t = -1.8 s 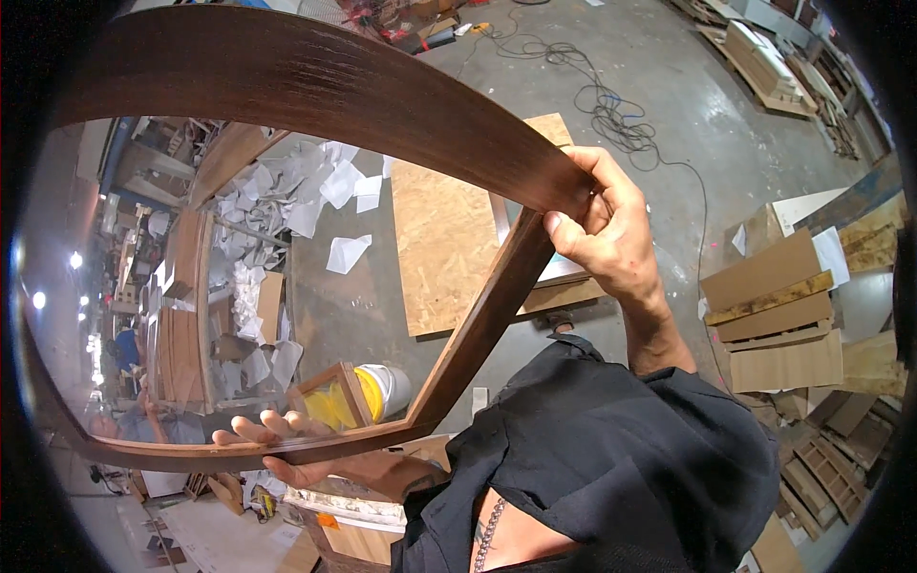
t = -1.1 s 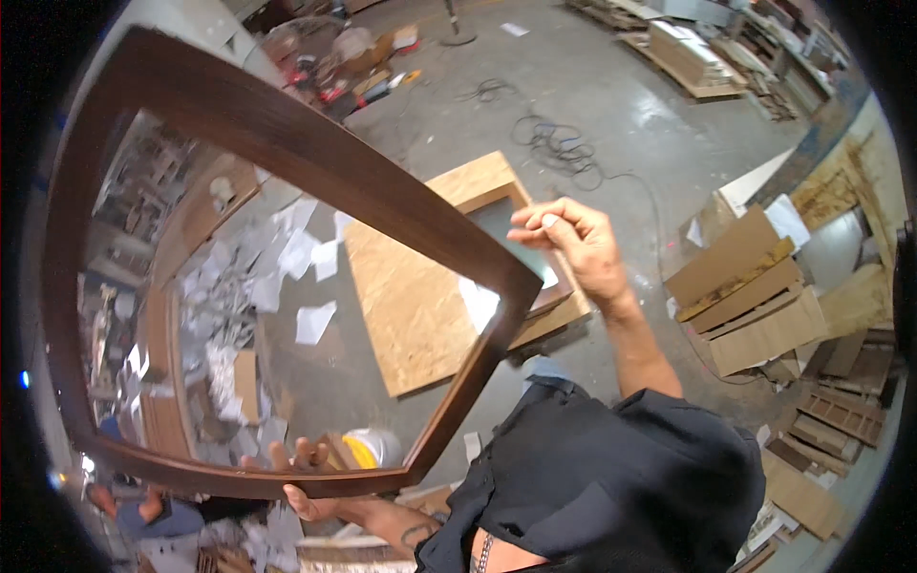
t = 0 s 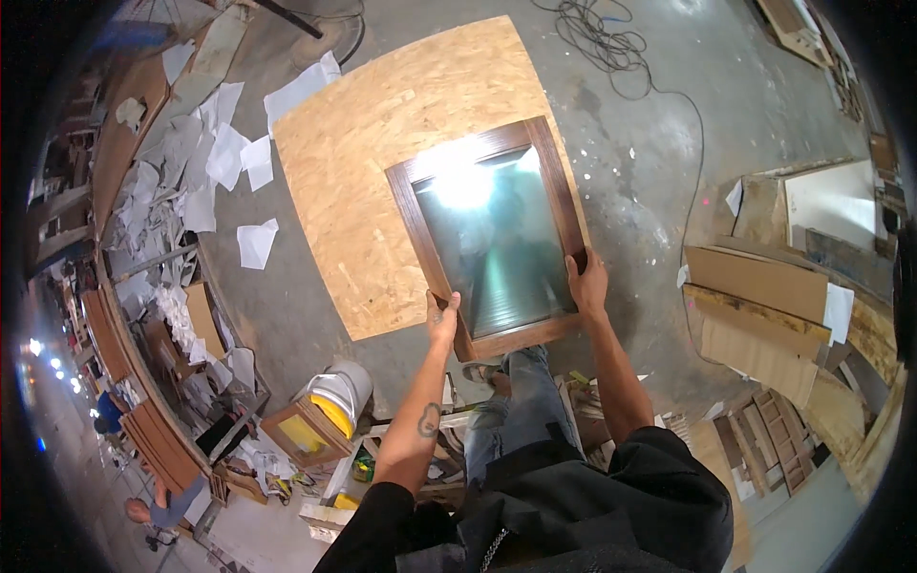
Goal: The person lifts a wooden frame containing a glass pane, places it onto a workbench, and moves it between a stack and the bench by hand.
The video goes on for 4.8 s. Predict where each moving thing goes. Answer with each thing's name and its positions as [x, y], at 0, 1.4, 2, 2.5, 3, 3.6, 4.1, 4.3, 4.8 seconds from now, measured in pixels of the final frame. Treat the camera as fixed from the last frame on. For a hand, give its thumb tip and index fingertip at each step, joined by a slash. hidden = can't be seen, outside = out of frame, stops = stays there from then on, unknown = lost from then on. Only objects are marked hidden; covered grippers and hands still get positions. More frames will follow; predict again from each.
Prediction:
wooden frame with glass pane: [491, 241] [513, 212] hidden hidden hidden hidden hidden hidden hidden
wooden frame with glass pane: [304, 434] [304, 434] [300, 443] [300, 465] [250, 511] outside outside stops
left hand: [455, 293]/[428, 290] [413, 531]/[414, 525] [374, 528]/[377, 543] [374, 526]/[381, 541] [376, 539]/[381, 542] outside/[484, 563] [529, 561]/[549, 554] [526, 555]/[546, 553] [524, 557]/[542, 555]
right hand: [569, 257]/[583, 248] [512, 282]/[514, 285] [349, 408]/[344, 393] [326, 414]/[330, 413] [243, 524]/[240, 522] outside [444, 559]/[432, 556] stops

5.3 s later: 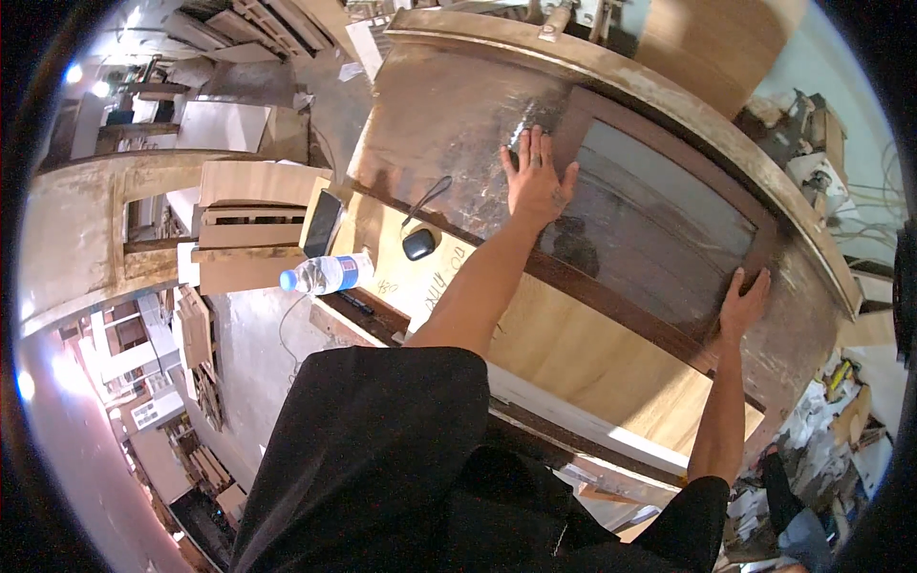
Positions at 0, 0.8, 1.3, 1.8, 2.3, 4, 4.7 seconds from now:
wooden frame with glass pane: [648, 236] [681, 246] [679, 254] [673, 248] [670, 231] [659, 222] [659, 222]
black earbud case with strap: [418, 245] [418, 245] [418, 245] [418, 245] [418, 245] [419, 245] [373, 372]
left hand: [574, 168]/[543, 136] [568, 165]/[536, 132] [566, 164]/[535, 130] [568, 163]/[538, 130] [564, 162]/[535, 130] [371, 330]/[379, 318] [383, 388]/[393, 347]
right hand: [742, 269]/[766, 269] [737, 268]/[763, 269] [737, 266]/[766, 266] [737, 270]/[765, 270] [748, 234]/[764, 231] [440, 270]/[432, 241] [397, 364]/[402, 347]

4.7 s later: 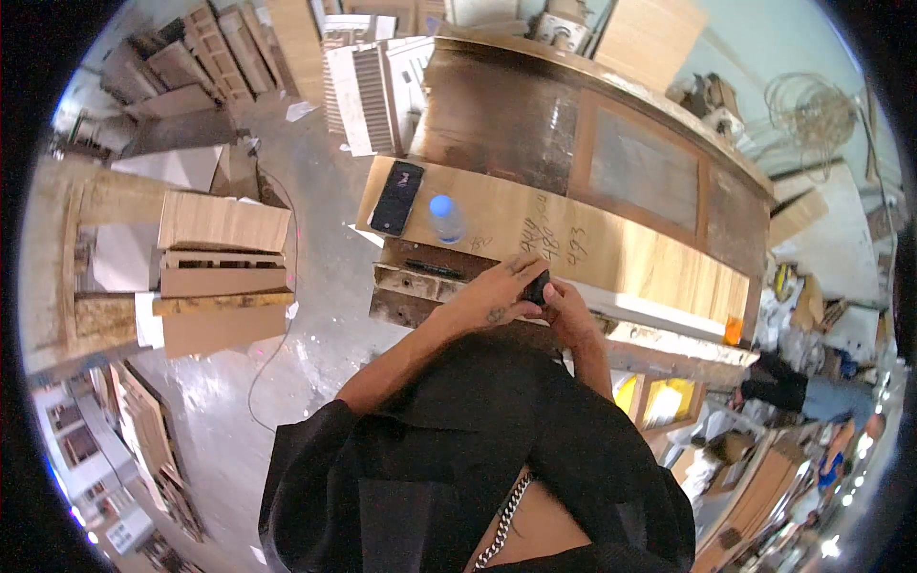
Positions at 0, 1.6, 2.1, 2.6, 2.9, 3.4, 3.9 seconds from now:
black earbud case with strap: [534, 288] [549, 310] [578, 310] [580, 295] [581, 283] [590, 307] [579, 274]
right hand: [546, 280]/[526, 281] [574, 300]/[573, 284] [598, 305]/[596, 292] [601, 294]/[594, 279] [586, 285]/[592, 259] [592, 277]/[590, 265] [605, 264]/[590, 256]

